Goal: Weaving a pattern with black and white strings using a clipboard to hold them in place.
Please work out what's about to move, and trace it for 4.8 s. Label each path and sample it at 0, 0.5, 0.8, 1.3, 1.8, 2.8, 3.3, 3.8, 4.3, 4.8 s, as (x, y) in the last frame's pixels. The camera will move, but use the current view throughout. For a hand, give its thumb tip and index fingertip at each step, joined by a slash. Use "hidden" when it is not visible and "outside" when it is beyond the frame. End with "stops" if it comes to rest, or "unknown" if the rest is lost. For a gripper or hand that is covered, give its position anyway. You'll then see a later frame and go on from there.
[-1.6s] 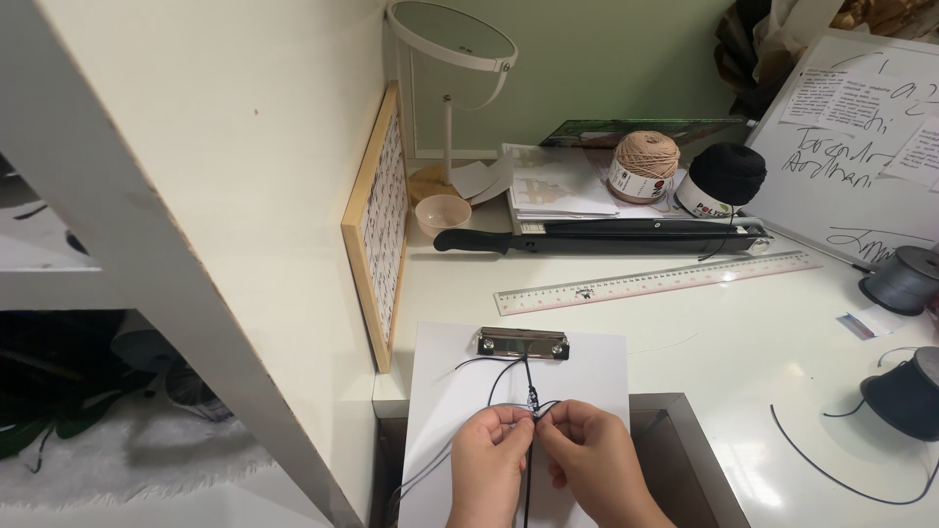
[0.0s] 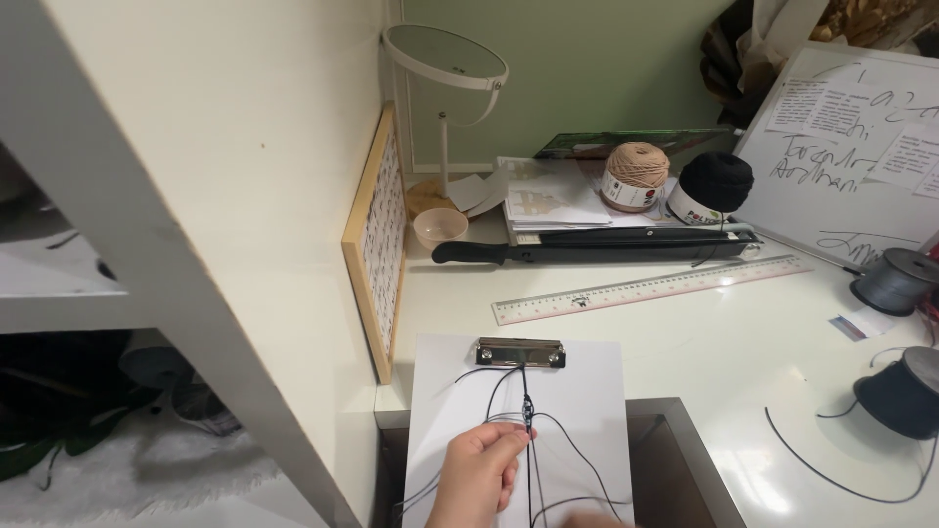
left hand: (523, 434)/(536, 437) (533, 439)/(541, 446) (531, 441)/(537, 445) (528, 451)/(538, 449) (530, 452)/(538, 457) (530, 446)/(533, 453) (534, 450)/(531, 463) (532, 447)/(532, 455) (519, 427)/(525, 427) (510, 425)/(520, 427)

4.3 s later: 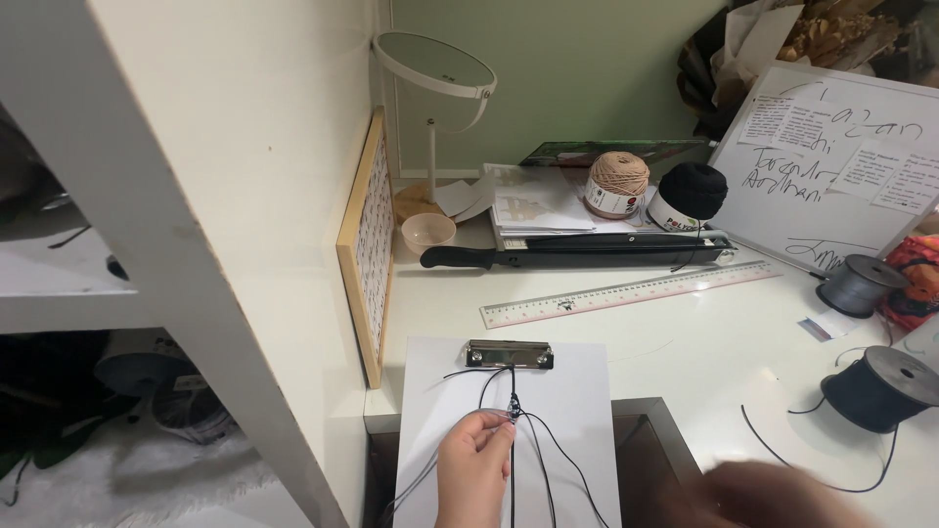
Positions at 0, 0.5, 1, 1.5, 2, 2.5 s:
right hand: (639, 493)/(642, 512) (519, 434)/(515, 435) (519, 435)/(521, 437) (519, 435)/(526, 434) (524, 433)/(523, 434) (523, 425)/(519, 436)

